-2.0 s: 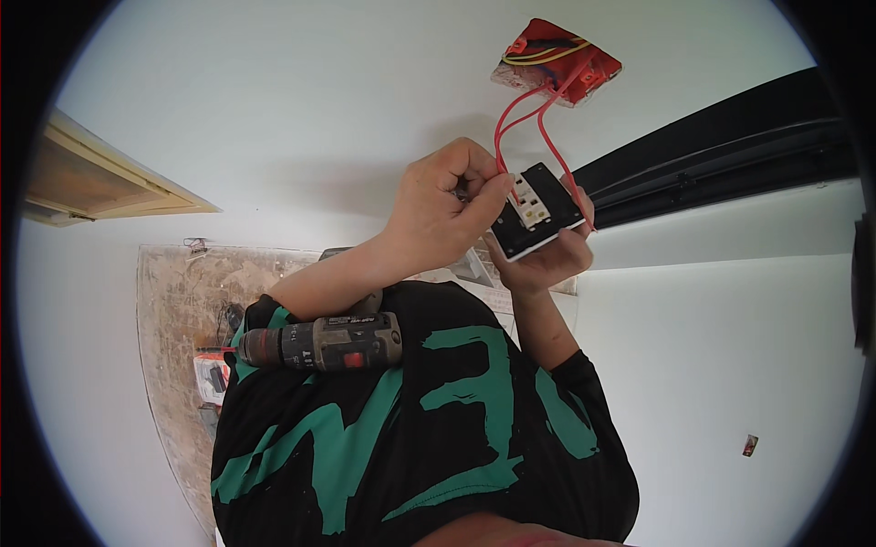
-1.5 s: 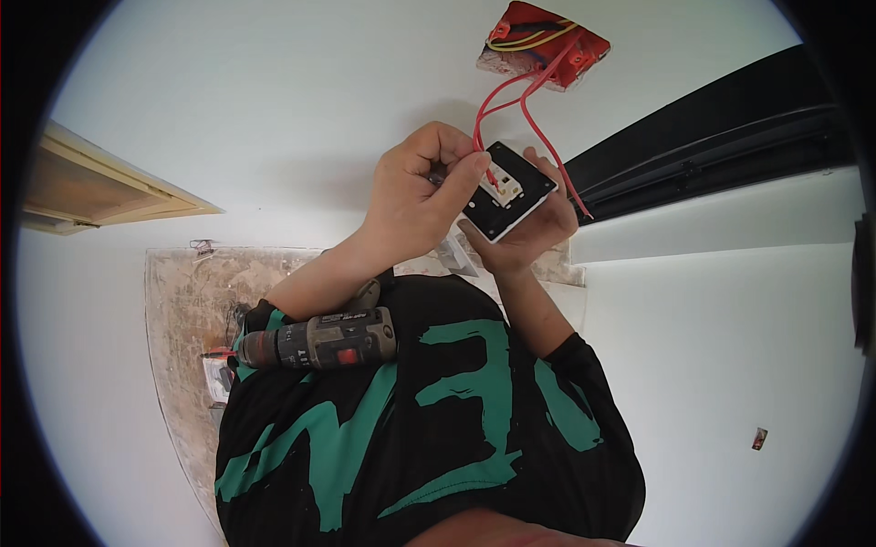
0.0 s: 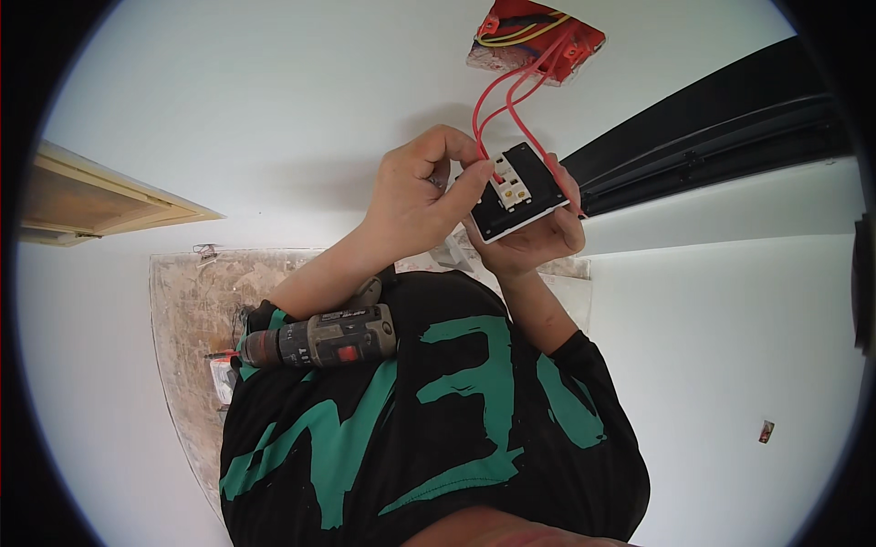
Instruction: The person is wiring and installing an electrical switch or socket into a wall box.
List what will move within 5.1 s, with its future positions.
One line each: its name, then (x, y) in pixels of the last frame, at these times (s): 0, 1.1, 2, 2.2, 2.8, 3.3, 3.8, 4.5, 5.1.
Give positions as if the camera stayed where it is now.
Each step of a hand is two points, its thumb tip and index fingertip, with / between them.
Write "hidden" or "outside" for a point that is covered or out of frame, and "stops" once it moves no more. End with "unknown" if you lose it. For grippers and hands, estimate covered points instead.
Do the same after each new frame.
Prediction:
cordless drill: (326, 338) (326, 338) (326, 338) (326, 338) (326, 338) (326, 338) (326, 338) (409, 359) (643, 311)
pair of red wires: (480, 120) (500, 121) (492, 120) (495, 120) (507, 117) stops
flat whitish plastic switch cover: (450, 253) (463, 256) (448, 259) (443, 261) (432, 275) (445, 268) (444, 268) (442, 270) (437, 260)
left hand: (476, 172)/(474, 169) (496, 169)/(503, 165) (486, 174)/(493, 165) (487, 176)/(491, 160) (494, 199)/(506, 167) (495, 205)/(502, 173) (489, 204)/(497, 168) (484, 194)/(492, 159) (488, 196)/(497, 166)
right hand: (461, 210)/(560, 207) (491, 235)/(581, 201) (477, 228)/(570, 204) (482, 234)/(574, 197) (504, 240)/(566, 190) (494, 317)/(496, 315) (452, 310)/(433, 285) (425, 354)/(390, 327) (616, 317)/(622, 305)

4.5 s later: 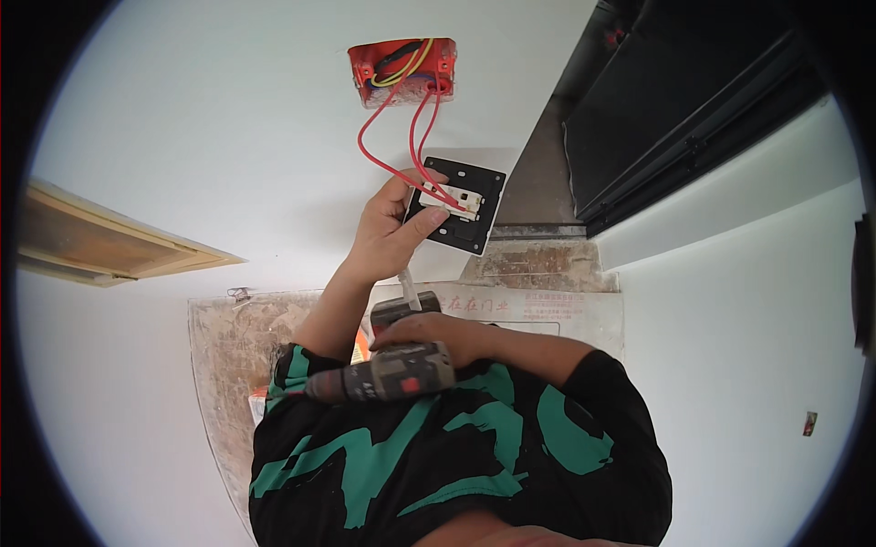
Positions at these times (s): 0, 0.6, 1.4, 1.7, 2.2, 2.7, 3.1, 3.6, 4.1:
cordless drill: (390, 373) (613, 305) (613, 299) (612, 298) (612, 299) (614, 299) (613, 294) (613, 293) (608, 289)
right hand: (415, 372)/(379, 348) (605, 319)/(605, 305) (605, 328)/(610, 298) (604, 327)/(610, 297) (603, 327)/(610, 297) (610, 327)/(616, 295) (608, 326)/(613, 296) (608, 324)/(611, 294) (600, 324)/(606, 292)

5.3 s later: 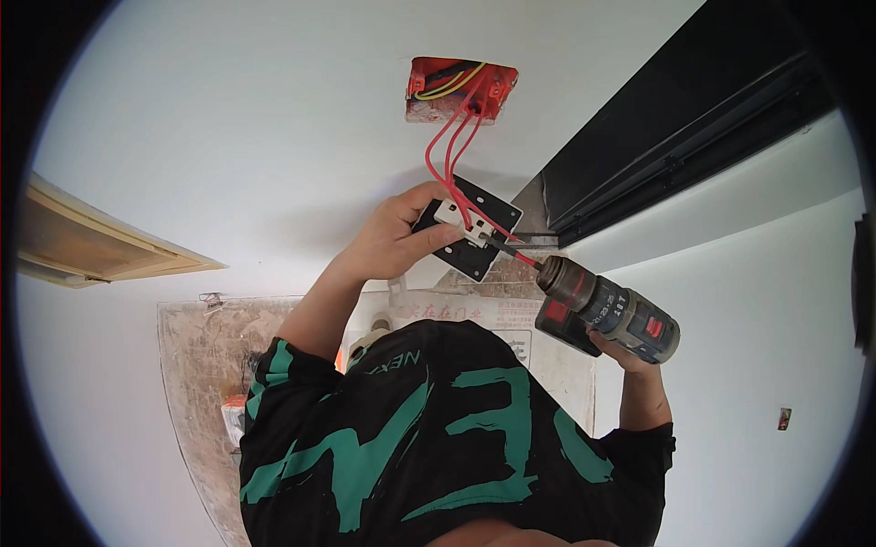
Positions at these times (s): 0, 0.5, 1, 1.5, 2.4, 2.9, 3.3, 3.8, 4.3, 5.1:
black switch plate with white terminal block: (468, 226) (441, 215) (445, 217) (445, 213) (473, 231) (478, 232) (476, 228) (478, 227) (477, 229) (466, 224)
cordless drill: (610, 310) (453, 412) (329, 414) (325, 380) stops
single red wire: (427, 157) (427, 157) (427, 157) (427, 157) (410, 157) (407, 156) (427, 161) (431, 161) (414, 157) (415, 153)
flat whitish plastic switch cover: (397, 291) (379, 297) (396, 322) (424, 362) (428, 308) (428, 307) (432, 332) (431, 336) (423, 306) (421, 303)
left hand: (454, 234)/(464, 206) (419, 221)/(434, 195) (372, 227)/(375, 210) (435, 228)/(453, 197) (439, 212)/(435, 206) (435, 208)/(423, 189) (465, 225)/(469, 200) (457, 217)/(462, 209) (437, 213)/(439, 206) (438, 210)/(432, 192)
right hand: (593, 331)/(599, 308) (473, 406)/(449, 380) (393, 390)/(361, 381) (433, 255)/(439, 186) (469, 267)/(465, 193) (477, 268)/(467, 195) (475, 265)/(466, 199) (478, 263)/(468, 196) (474, 268)/(478, 195) (456, 269)/(485, 196)

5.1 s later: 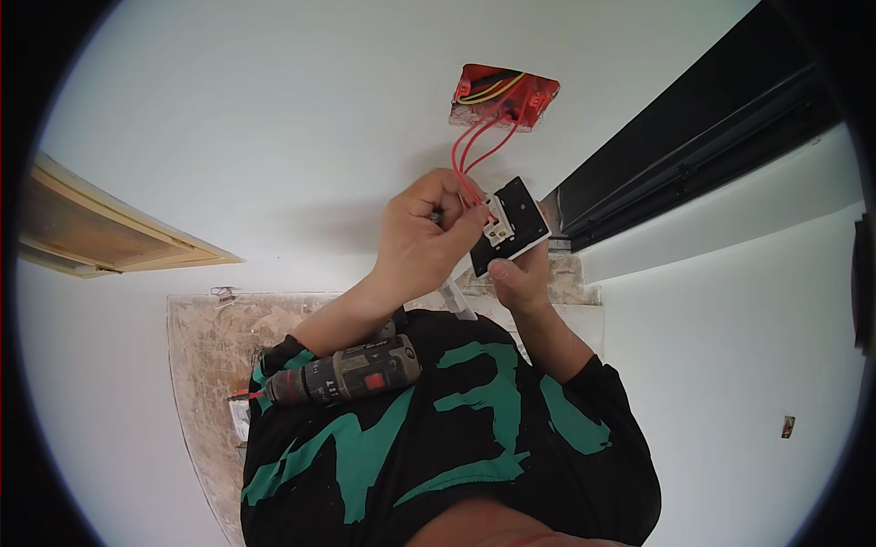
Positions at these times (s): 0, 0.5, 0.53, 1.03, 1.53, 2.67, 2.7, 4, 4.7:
black switch plate with white terminal block: (505, 226) (516, 229) (516, 228) (519, 229) (512, 228) (521, 223) stops
cordless drill: (350, 372) (350, 372) (350, 372) (350, 372) (350, 372) (475, 369) (489, 374) (669, 366) (669, 363)
single red wire: (454, 155) (465, 155) (465, 154) (465, 153) (463, 154) (458, 149) (459, 150) (487, 152) (499, 154)
flat whitish plastic switch cover: (456, 301) (450, 299) (450, 299) (442, 289) (438, 295) (467, 292) stops
left hand: (475, 211)/(470, 194) (483, 223)/(488, 210) (484, 224)/(489, 209) (486, 208)/(477, 186) (489, 213)/(483, 201) (486, 209)/(483, 217) (487, 209)/(483, 218) (502, 220)/(479, 215) (502, 219)/(484, 211)
right hand: (488, 269)/(516, 199) (507, 269)/(517, 202) (507, 268)/(518, 202) (505, 273)/(523, 197) (502, 272)/(524, 201) (474, 360)/(458, 341) (489, 366)/(471, 346) (656, 395)/(667, 387) (652, 395)/(664, 380)

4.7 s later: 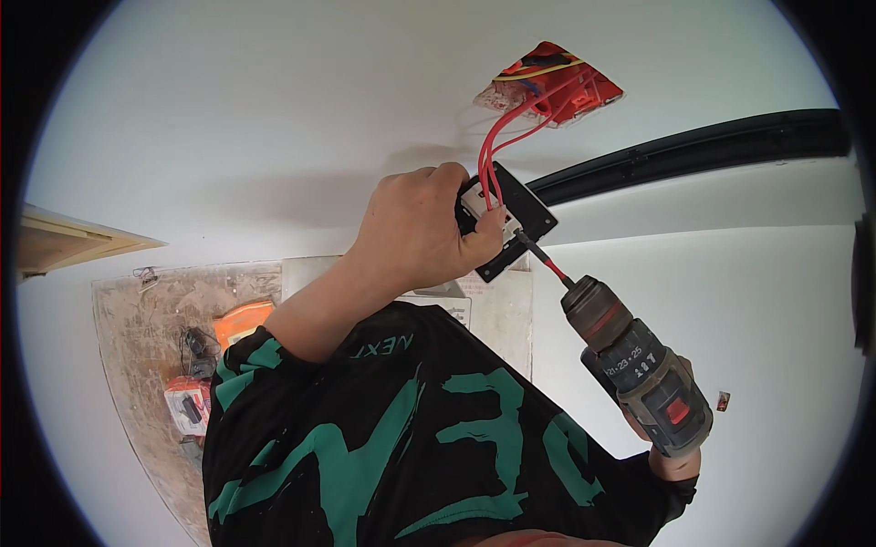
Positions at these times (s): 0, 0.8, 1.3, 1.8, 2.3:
flat whitish plastic switch cover: (438, 290) (434, 290) (414, 296) stops
left hand: (480, 212)/(459, 200) (486, 216)/(458, 196) (482, 236)/(490, 191) (479, 235)/(496, 187) (478, 237)/(498, 186)
right hand: (616, 390)/(629, 379) (613, 388)/(626, 377) (622, 372)/(629, 345) (622, 375)/(632, 348) (620, 374)/(634, 352)

